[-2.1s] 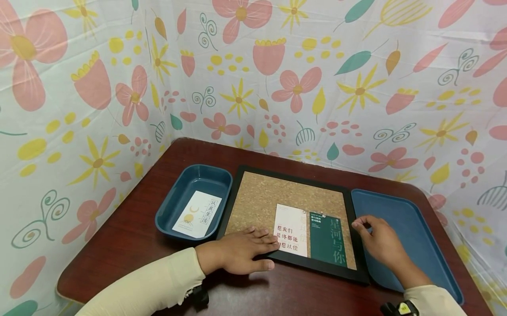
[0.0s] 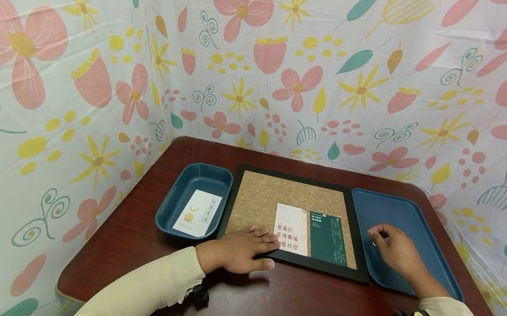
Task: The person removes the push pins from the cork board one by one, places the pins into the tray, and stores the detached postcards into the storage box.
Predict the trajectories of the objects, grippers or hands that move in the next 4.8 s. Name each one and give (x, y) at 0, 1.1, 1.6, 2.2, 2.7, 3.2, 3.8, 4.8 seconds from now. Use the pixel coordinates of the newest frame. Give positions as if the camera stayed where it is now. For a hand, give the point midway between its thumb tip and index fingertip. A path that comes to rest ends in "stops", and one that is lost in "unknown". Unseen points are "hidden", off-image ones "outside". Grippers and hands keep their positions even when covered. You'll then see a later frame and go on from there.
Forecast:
right hand: (378, 232) (378, 229) (372, 226) (362, 222) (358, 220) (352, 218) (346, 215) (335, 214)

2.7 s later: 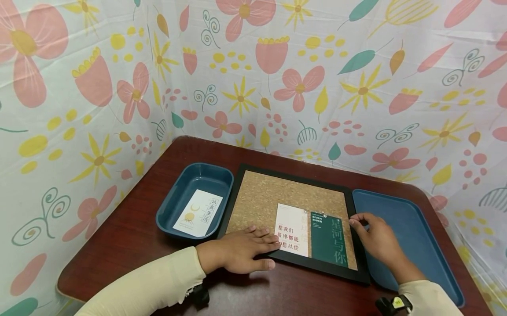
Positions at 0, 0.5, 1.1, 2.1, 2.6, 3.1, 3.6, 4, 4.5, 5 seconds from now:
right hand: (359, 220) (353, 219) (347, 216) (335, 214) (331, 213) (326, 213) (322, 211) (318, 211) (315, 211) (314, 211)

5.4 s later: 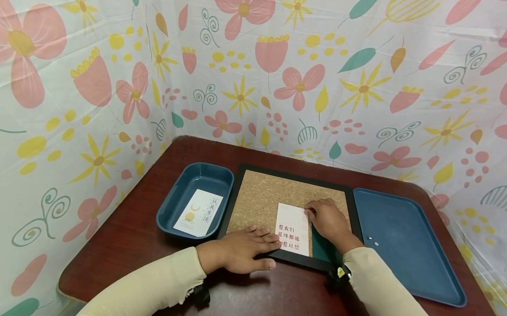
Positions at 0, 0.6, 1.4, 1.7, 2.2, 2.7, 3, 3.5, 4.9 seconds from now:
right hand: (313, 211) (314, 210) (318, 205) (321, 201) (329, 201) (330, 205) (334, 207) (340, 208) (348, 213)

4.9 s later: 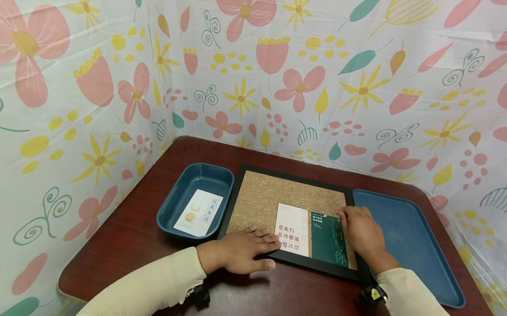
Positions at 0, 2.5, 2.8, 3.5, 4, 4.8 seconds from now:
right hand: (347, 214) (366, 220) (368, 221) (371, 222) (373, 224) (377, 227)

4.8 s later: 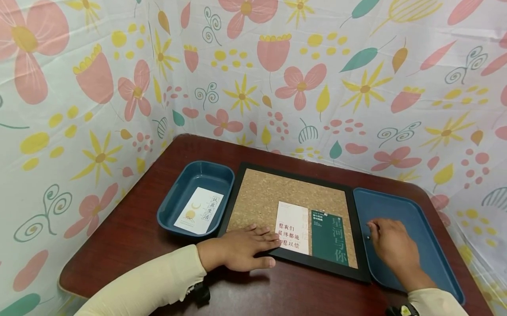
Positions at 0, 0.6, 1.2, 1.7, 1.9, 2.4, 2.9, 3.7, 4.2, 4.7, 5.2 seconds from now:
right hand: (377, 226) (379, 227) (378, 227) (372, 227) (368, 227) (360, 227) (354, 226) (346, 227) (341, 229) (336, 230) (330, 230)

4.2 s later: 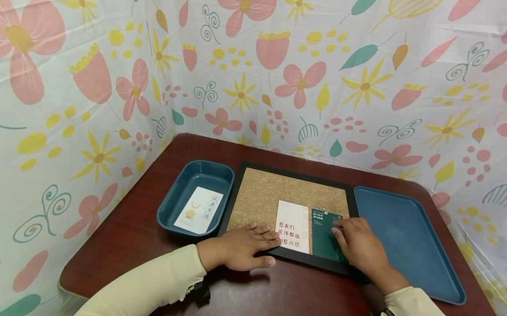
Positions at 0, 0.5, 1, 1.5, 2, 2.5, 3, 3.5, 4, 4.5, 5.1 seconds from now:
right hand: (341, 228) (336, 229) (331, 228) (325, 229) (320, 230) (317, 229) (315, 228) (315, 227) (313, 223) (314, 225) (314, 227)

